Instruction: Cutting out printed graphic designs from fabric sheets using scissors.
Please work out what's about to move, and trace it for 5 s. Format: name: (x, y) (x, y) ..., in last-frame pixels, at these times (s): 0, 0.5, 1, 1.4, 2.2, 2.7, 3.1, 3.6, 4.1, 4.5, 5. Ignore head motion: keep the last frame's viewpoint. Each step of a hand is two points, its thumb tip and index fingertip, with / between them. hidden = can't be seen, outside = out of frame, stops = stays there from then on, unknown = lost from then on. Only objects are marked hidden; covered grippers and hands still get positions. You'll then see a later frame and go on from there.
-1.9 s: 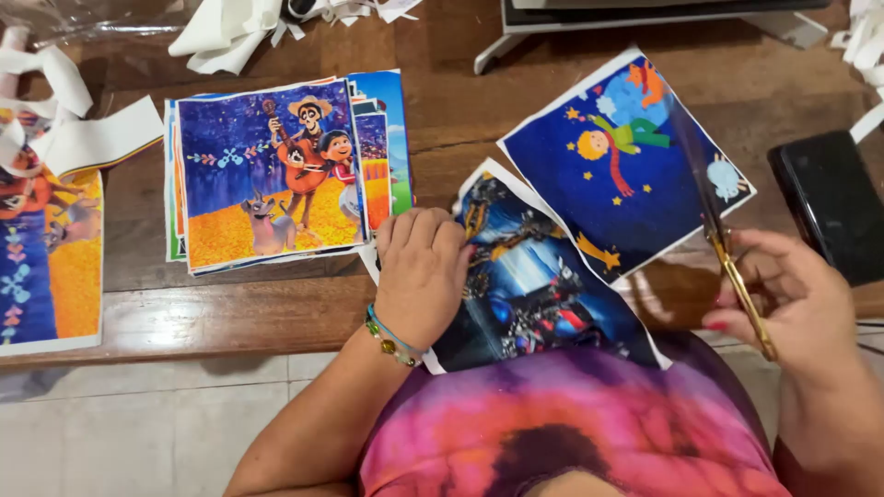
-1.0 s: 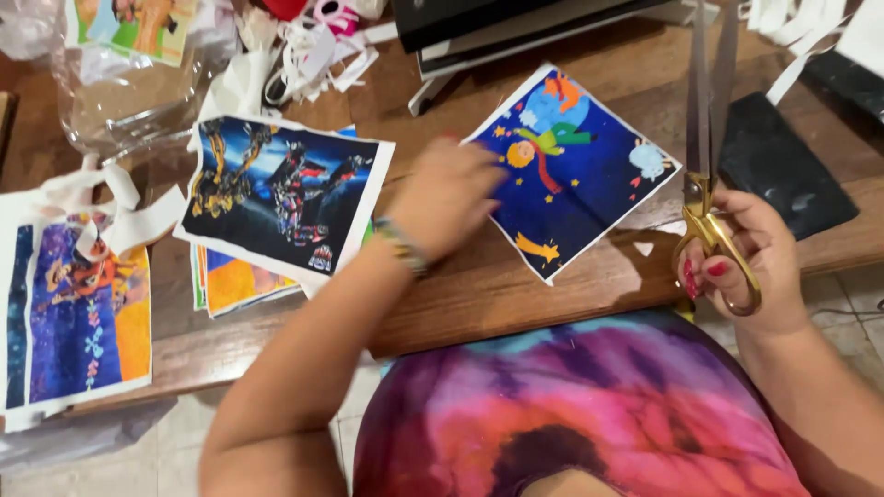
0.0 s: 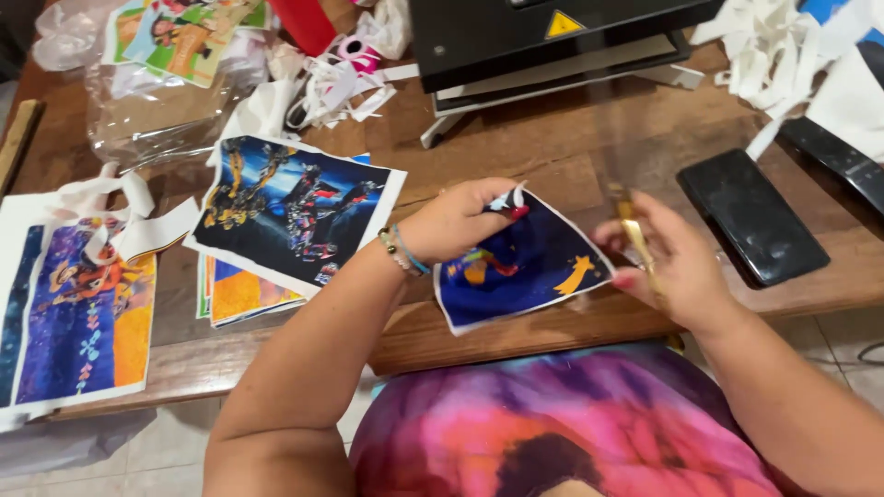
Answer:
gold-handled scissors: (623, 204) (453, 166) (469, 158) (498, 168) (485, 180) (483, 179) (483, 179) (480, 180) (489, 148) (397, 158) (553, 244)
blue Little Prince fabric print: (518, 265) (466, 271) (463, 267) (422, 235) (425, 237) (422, 236) (420, 237) (419, 238) (376, 238) (344, 222) (348, 251)
left hand: (519, 217)/(533, 213) (482, 233)/(473, 232) (492, 224)/(484, 215) (416, 179)/(412, 174) (416, 177)/(412, 168) (411, 174)/(409, 161) (413, 173)/(413, 161) (413, 173)/(414, 164) (358, 164)/(365, 186) (294, 144)/(310, 154) (341, 201)/(359, 211)
right hand: (616, 279)/(621, 196) (473, 223)/(464, 165) (482, 220)/(480, 160) (511, 236)/(508, 158) (498, 244)/(497, 175) (499, 244)/(498, 177) (495, 247)/(499, 178) (495, 247)/(500, 178) (503, 206)/(496, 155) (412, 196)/(406, 161) (579, 278)/(568, 237)

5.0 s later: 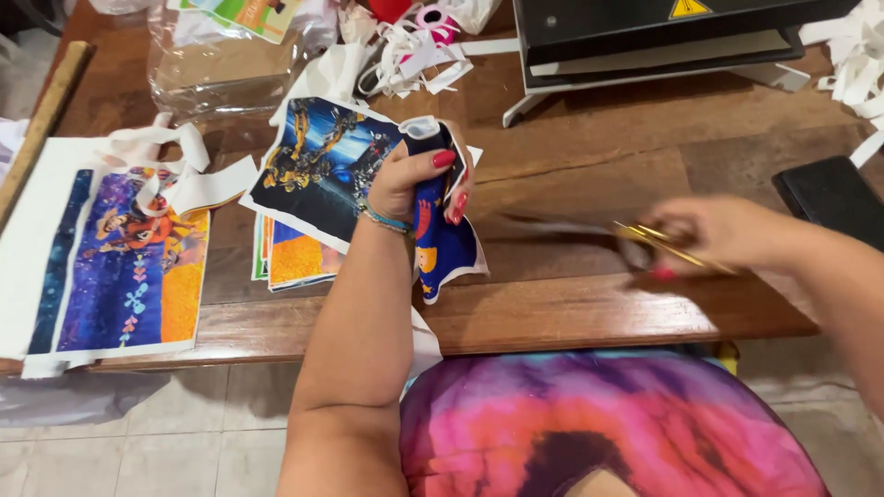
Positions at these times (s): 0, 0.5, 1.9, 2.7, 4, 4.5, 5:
gold-handled scissors: (628, 232) (800, 272) (565, 112) (590, 121) (585, 158) (572, 199) (570, 196)
blue Little Prince fabric print: (439, 214) (507, 207) (488, 166) (543, 198) (455, 178) (465, 200) (460, 200)
left hand: (450, 157)/(463, 171) (494, 123)/(511, 137) (423, 104)/(454, 96) (538, 196)/(537, 187) (493, 147)/(492, 140) (500, 171)/(497, 160) (496, 162)/(491, 158)
right hand: (656, 268)/(643, 227) (817, 365)/(764, 279) (559, 183)/(572, 133) (595, 220)/(592, 143) (611, 222)/(598, 162) (605, 261)/(592, 215) (595, 256)/(588, 215)

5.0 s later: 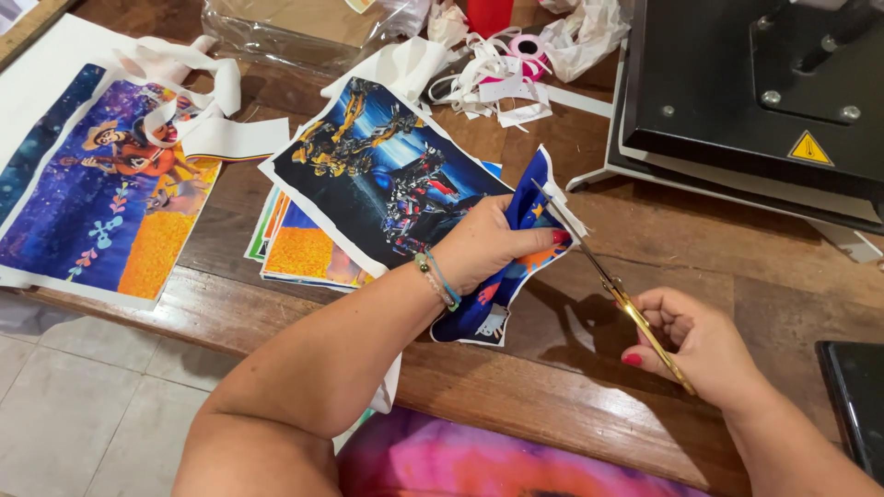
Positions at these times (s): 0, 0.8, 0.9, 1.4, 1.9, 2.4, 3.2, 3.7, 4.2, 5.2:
blue Little Prince fabric print: (511, 260) (515, 267) (514, 267) (522, 254) (528, 254) (533, 263) (538, 261) (537, 264) (536, 269) (524, 260)
left hand: (567, 236)/(559, 227) (557, 240)/(560, 224) (560, 238)/(562, 226) (552, 228)/(554, 207) (557, 227)/(558, 211) (565, 237)/(559, 235) (558, 222)/(552, 222) (560, 227)/(557, 225) (562, 232)/(574, 223) (549, 208)/(546, 202)

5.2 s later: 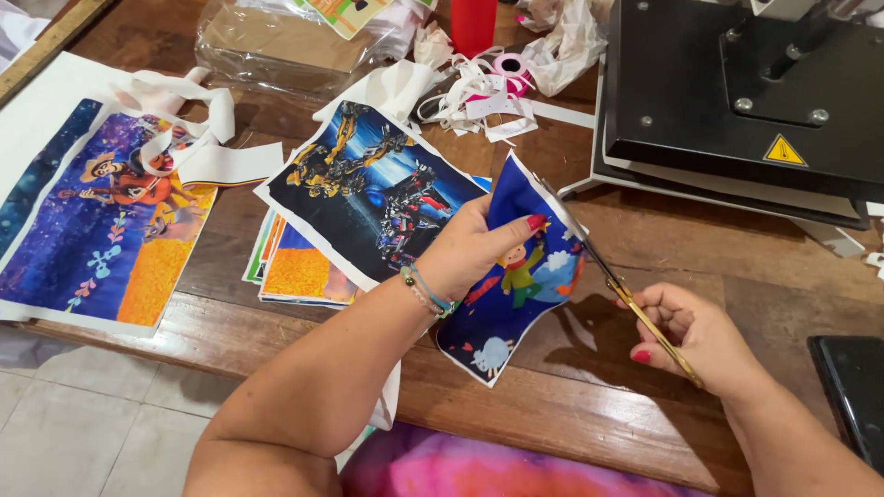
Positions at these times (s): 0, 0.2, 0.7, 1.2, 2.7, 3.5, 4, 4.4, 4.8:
gold-handled scissors: (616, 283) (614, 291) (611, 288) (614, 289) (604, 286) (596, 292) stops
blue Little Prince fabric print: (517, 273) (515, 277) (518, 280) (517, 275) (526, 290) (536, 308) (541, 303) (546, 308) (538, 308)
left hand: (539, 222)/(536, 215) (539, 224)/(520, 225) (538, 224)/(525, 224) (533, 220)/(531, 217) (546, 236)/(532, 240) (549, 248)/(528, 257) (528, 218)/(530, 205) (541, 221)/(545, 218) (533, 219)/(532, 212)
right hand: (629, 355)/(627, 311) (624, 363)/(624, 309) (624, 362)/(623, 309) (622, 358)/(626, 314) (612, 354)/(618, 314) (599, 357)/(602, 316) (600, 357)/(610, 325) (597, 356)/(605, 324) (601, 352)/(603, 318)

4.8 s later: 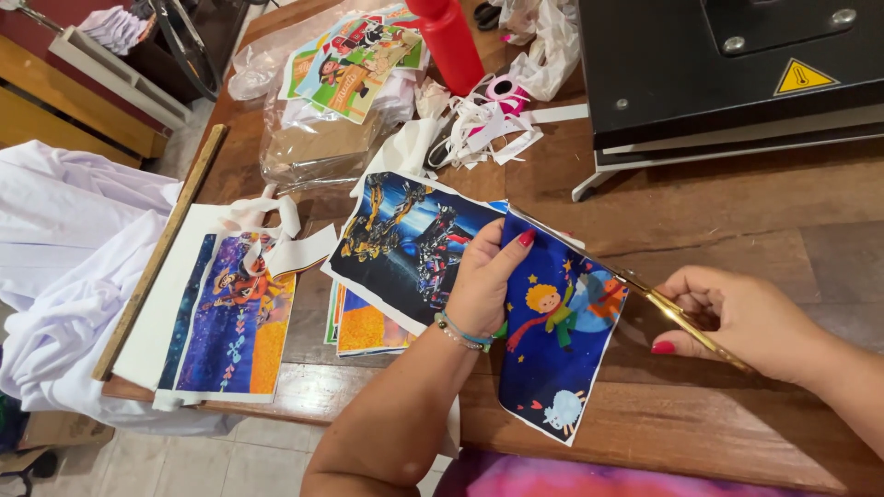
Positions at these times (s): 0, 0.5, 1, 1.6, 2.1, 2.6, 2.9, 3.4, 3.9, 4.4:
gold-handled scissors: (635, 282) (631, 280) (631, 284) (629, 281) (628, 280) (622, 280) (621, 279) (618, 278) stops
blue Little Prince fabric print: (558, 320) (557, 327) (559, 330) (561, 329) (564, 333) (563, 340) (563, 341) (562, 344) (563, 348) (564, 351)
left hand: (529, 237)/(529, 229) (541, 242)/(544, 237) (539, 242)/(541, 236) (542, 243)/(543, 235) (546, 245)/(546, 240) (544, 244)/(549, 242) (545, 243)/(550, 242) (532, 233)/(541, 239) (538, 237)/(548, 246) (543, 242)/(553, 251)
right hand: (656, 349)/(655, 310) (648, 350)/(650, 309) (647, 352)/(649, 310) (645, 348)/(648, 305) (647, 345)/(647, 304) (639, 344)/(641, 303) (639, 343)/(640, 303) (641, 343)/(640, 305) (633, 341)/(634, 301) (632, 340)/(633, 301)

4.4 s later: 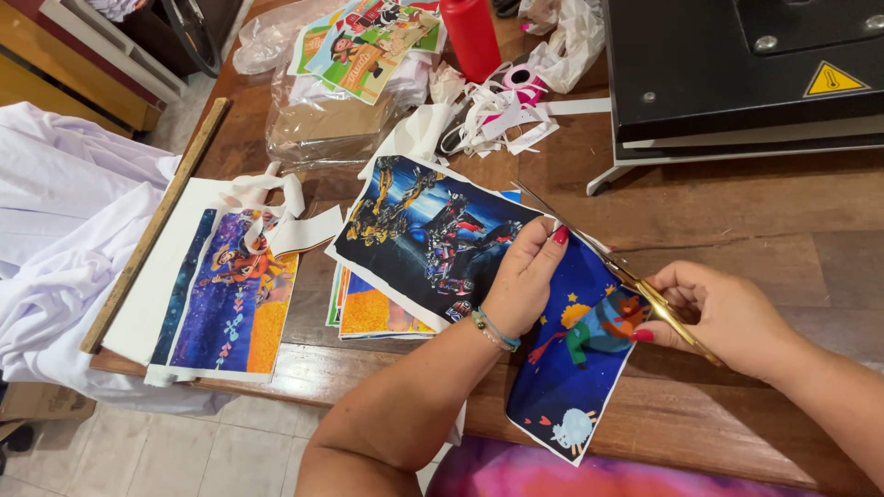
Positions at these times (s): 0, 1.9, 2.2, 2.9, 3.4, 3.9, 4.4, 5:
gold-handled scissors: (622, 271) (740, 228) stops
blue Little Prince fabric print: (575, 342) (549, 384) (562, 376) (653, 345) (641, 361) (710, 431) (720, 379) (579, 318)
dark Transformers fabric print: (425, 237) (425, 237) (425, 237) (425, 237) (451, 240) (513, 275) (737, 403) (737, 403)
left hand: (560, 232)/(568, 242) (600, 329)/(586, 338) (602, 310)/(605, 310) (469, 202)/(473, 173) (390, 183)/(373, 187) (594, 229)/(595, 210) (663, 220)/(674, 204) (478, 305)/(491, 285)
right hand: (639, 336)/(641, 297) outside outside (664, 282)/(653, 274) (655, 301)/(646, 304) (807, 438)/(768, 413) (719, 284)/(686, 269) (659, 317)/(629, 295)

